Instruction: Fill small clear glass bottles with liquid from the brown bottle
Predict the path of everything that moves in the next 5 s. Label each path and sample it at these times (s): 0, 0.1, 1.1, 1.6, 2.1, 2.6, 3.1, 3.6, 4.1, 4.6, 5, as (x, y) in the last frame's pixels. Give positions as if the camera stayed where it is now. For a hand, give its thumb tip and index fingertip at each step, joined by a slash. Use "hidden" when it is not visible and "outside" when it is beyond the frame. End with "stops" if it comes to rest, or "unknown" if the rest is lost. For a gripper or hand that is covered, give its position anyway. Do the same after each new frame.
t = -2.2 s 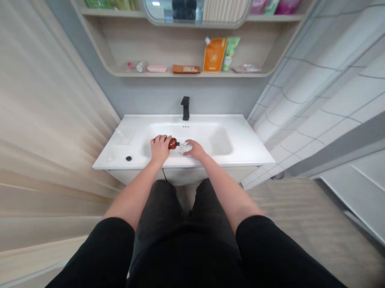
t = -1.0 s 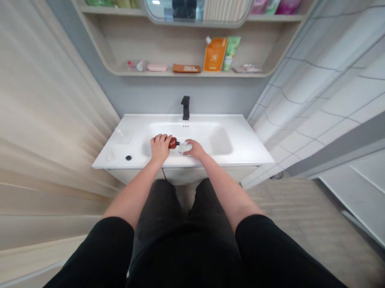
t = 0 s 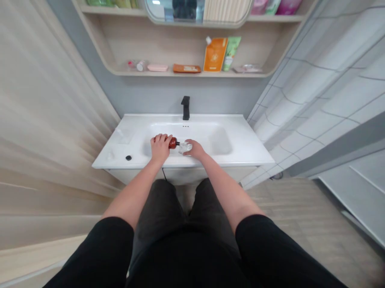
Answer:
brown bottle: (168, 142) (168, 143) (170, 141) (148, 141) (124, 141) stops
white pump cap: (111, 157) (111, 157) (111, 157) (108, 158) (106, 159) (103, 160) (108, 155) (119, 141) (180, 132) (186, 138) (187, 141)

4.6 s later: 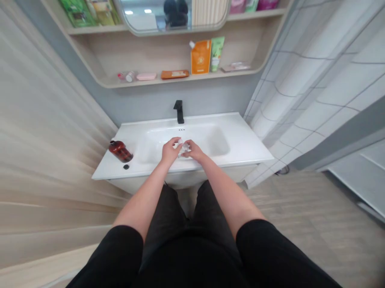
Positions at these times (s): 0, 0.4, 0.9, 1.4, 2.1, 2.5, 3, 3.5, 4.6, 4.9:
small clear glass bottle: (185, 150) (185, 150) (185, 151) (184, 151) (184, 150) (209, 142) (233, 134) (237, 131) stops
white pump cap: (180, 143) (181, 146) (180, 146) (179, 146) (179, 146) (208, 137) (236, 129) (242, 126) stops
left hand: (181, 143)/(180, 139) (181, 147)/(181, 140) (180, 148)/(177, 137) (180, 148)/(176, 136) (183, 149)/(176, 139) (177, 146)/(175, 137) (178, 157)/(177, 158) (179, 157)/(177, 159) (115, 126)/(109, 136) unknown

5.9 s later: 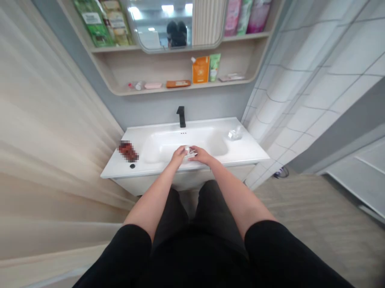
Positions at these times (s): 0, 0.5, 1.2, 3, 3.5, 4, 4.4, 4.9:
brown bottle: (128, 151) (128, 151) (128, 151) (128, 151) (128, 151) (153, 149) (172, 147) (174, 150)
white pump cap: (187, 149) (187, 149) (186, 149) (116, 164) hidden hidden hidden hidden
left hand: (189, 150)/(188, 149) (193, 155)/(186, 147) (193, 154)/(186, 146) (121, 164)/(116, 165) (132, 151)/(117, 146) unknown
right hand: (188, 160)/(187, 149) (187, 161)/(187, 148) (187, 161)/(187, 148) (188, 158)/(190, 147) (190, 153)/(194, 143) (190, 154)/(194, 144) (188, 156)/(191, 147) (187, 158)/(188, 147)

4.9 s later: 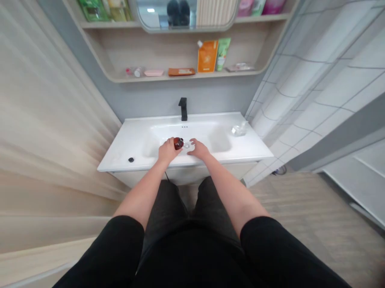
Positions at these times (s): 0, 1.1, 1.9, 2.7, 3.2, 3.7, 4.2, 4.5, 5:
left hand: (181, 149)/(175, 141) (175, 148)/(177, 137) stops

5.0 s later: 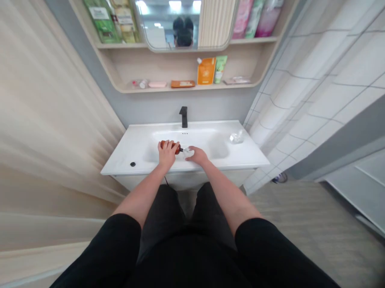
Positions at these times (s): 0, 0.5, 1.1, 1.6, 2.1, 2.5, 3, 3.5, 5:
brown bottle: (171, 147) (172, 146) (172, 144) (172, 143) (173, 142) (174, 141) (175, 139) (176, 138) (183, 132)
left hand: (174, 151)/(180, 143) (174, 151)/(180, 143) (174, 149)/(181, 142) (175, 148)/(182, 141) (175, 147)/(182, 140) (176, 146)/(183, 139) (177, 145)/(185, 139) (178, 143)/(186, 138) (187, 139)/(194, 136)

